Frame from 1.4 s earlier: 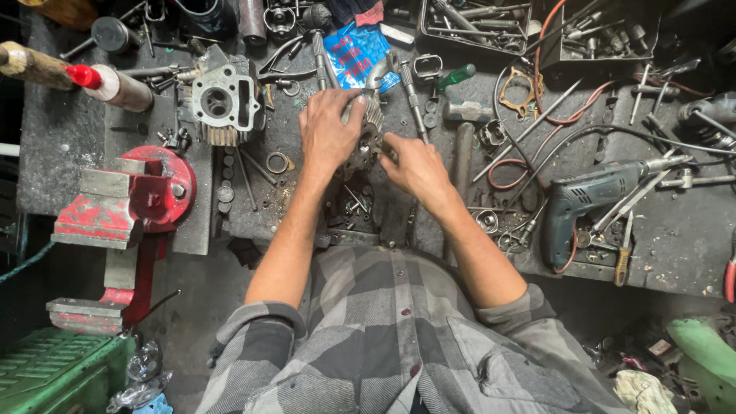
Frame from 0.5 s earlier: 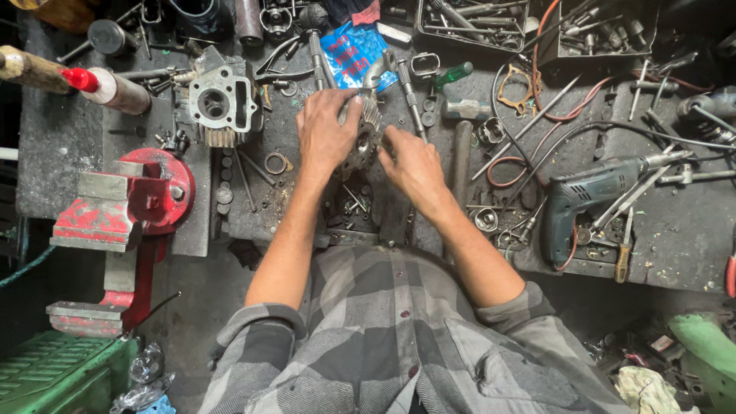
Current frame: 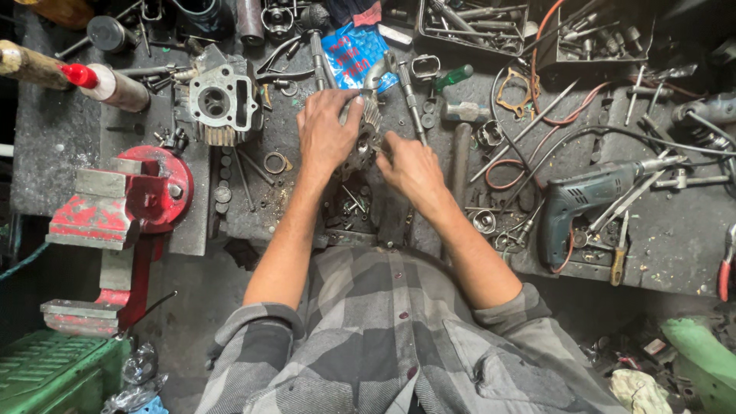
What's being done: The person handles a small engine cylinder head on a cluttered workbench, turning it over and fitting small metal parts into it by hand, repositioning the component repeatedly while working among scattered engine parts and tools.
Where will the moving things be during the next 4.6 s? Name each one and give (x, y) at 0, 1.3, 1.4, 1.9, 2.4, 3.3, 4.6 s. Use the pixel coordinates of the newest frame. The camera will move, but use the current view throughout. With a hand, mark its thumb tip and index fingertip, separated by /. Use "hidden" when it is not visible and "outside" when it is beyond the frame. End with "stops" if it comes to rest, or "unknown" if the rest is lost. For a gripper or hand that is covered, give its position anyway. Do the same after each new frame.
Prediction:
spark plug: (377, 151) (363, 146) (363, 146) (364, 145) (366, 144) (366, 149) (385, 195)
left hand: (360, 103)/(356, 94) (357, 102)/(354, 93) (350, 98)/(350, 87) (350, 97)/(347, 87) (346, 101)/(344, 88) (347, 110)/(341, 92) (354, 114)/(348, 96)
right hand: (379, 155)/(390, 146) (366, 151)/(372, 145) (380, 139)/(385, 140) (373, 148)/(381, 140) (367, 146)/(375, 144) (375, 156)/(381, 146) (388, 203)/(387, 193)

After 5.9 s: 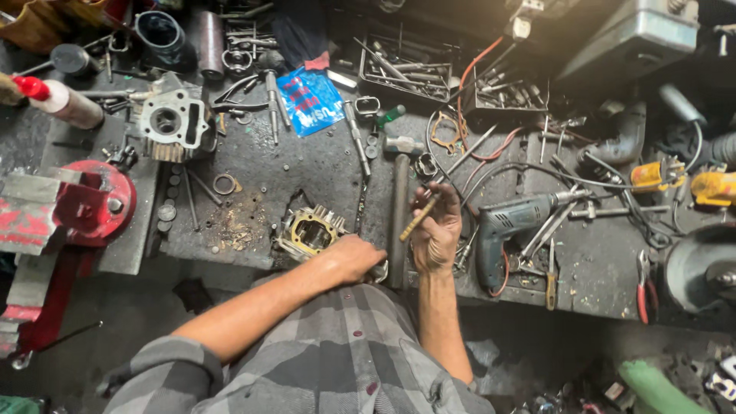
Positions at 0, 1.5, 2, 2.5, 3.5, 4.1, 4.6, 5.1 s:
cylinder head with intake pipe: (311, 232) (314, 193) stops
wooden-handled scraper: (419, 219) (351, 183) (347, 182) (347, 186) (347, 177) (345, 176) (346, 173) (350, 172)
left hand: (369, 277)/(378, 260) (227, 181)/(243, 172) (227, 181)/(243, 173) (229, 181)/(244, 171) stops
right hand: (421, 216)/(444, 187) (328, 187)/(336, 182) (322, 190)/(329, 186) (328, 186)/(334, 181) (326, 186)/(332, 181) (325, 186)/(331, 181) (327, 181)/(331, 178) (329, 179)/(334, 176)

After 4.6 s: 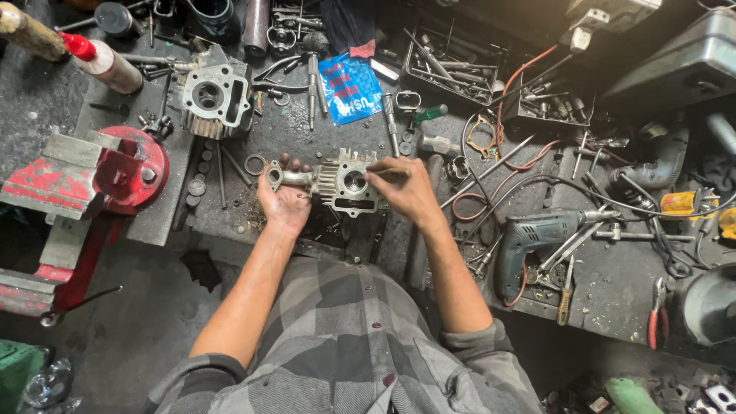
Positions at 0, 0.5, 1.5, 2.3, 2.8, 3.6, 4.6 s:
cylinder head with intake pipe: (347, 184) (349, 183) (346, 183) (343, 204) (352, 167) (358, 91) (358, 91)
cylinder head with sensor wire: (215, 97) (215, 97) (215, 97) (215, 97) (215, 97) (213, 86) (290, 149)
wooden-handled scraper: (388, 173) (392, 173) (384, 172) (419, 209) (435, 180) (442, 198) (445, 247)
left hand: (266, 164)/(286, 157) (266, 163)/(286, 156) (266, 161)/(286, 156) (313, 224)/(316, 211) (372, 137)/(348, 129) (244, 104)/(171, 57) (301, 188)/(263, 128)
right hand: (368, 179)/(372, 176) (370, 177)/(374, 174) (363, 177)/(371, 175) (420, 222)/(402, 201) (431, 196)/(439, 173) (441, 184)/(449, 159) (455, 229)/(445, 228)

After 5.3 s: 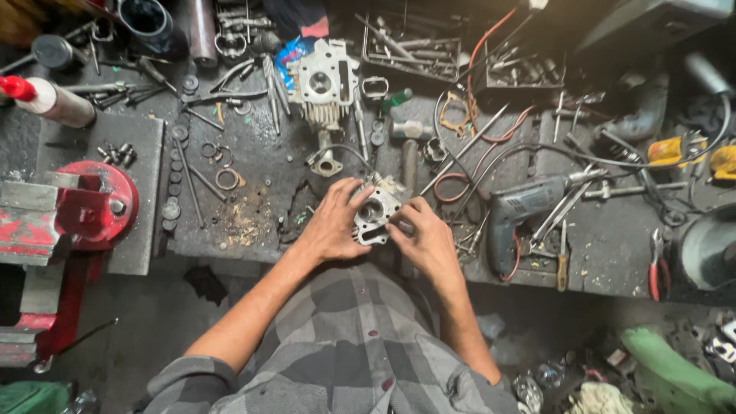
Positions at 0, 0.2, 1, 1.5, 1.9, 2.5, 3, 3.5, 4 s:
wooden-handled scraper: (404, 225) (404, 225) (412, 230) (388, 243) (408, 220) (396, 232) (399, 232) (425, 223) (395, 245)
left hand: (367, 245)/(372, 187) (364, 252)/(367, 186) (375, 252)/(360, 179) stops
right hand: (390, 225)/(396, 216) (388, 225)/(393, 219) (393, 224)/(397, 221) (388, 226)/(390, 221) (390, 220)/(393, 216) (387, 223)/(391, 218) (382, 228)/(387, 222) (411, 212)/(417, 204) (382, 251)/(387, 232)

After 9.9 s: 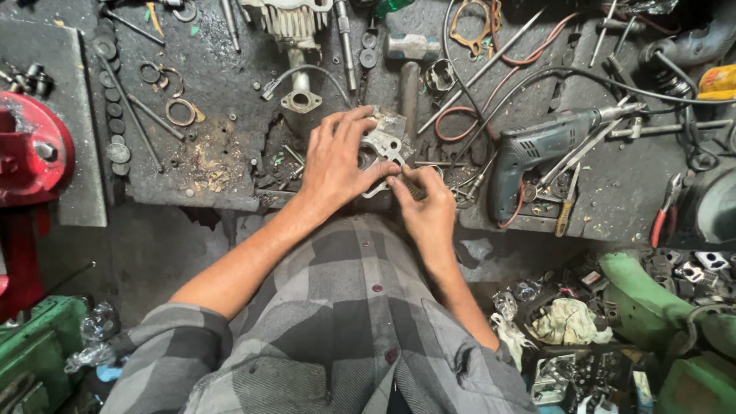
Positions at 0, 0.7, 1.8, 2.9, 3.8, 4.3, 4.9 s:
cylinder head with sensor wire: (376, 153) (379, 154) (375, 153) (376, 153) (374, 161) (369, 153) (360, 162)
wooden-handled scraper: (412, 184) (415, 184) (407, 192) (409, 192) (471, 175) (470, 173) (451, 166)
left hand: (393, 172)/(370, 122) (398, 170)/(370, 124) (386, 183)/(369, 125) (387, 185)/(371, 124) (381, 183)/(344, 139) (436, 157)/(389, 108) (359, 215)/(388, 166)
right hand: (391, 181)/(405, 176) (395, 178)/(412, 176) (386, 191)/(400, 179) (390, 192)/(403, 181) (482, 159)/(471, 148) (486, 151)/(459, 151) (455, 152)/(442, 142)

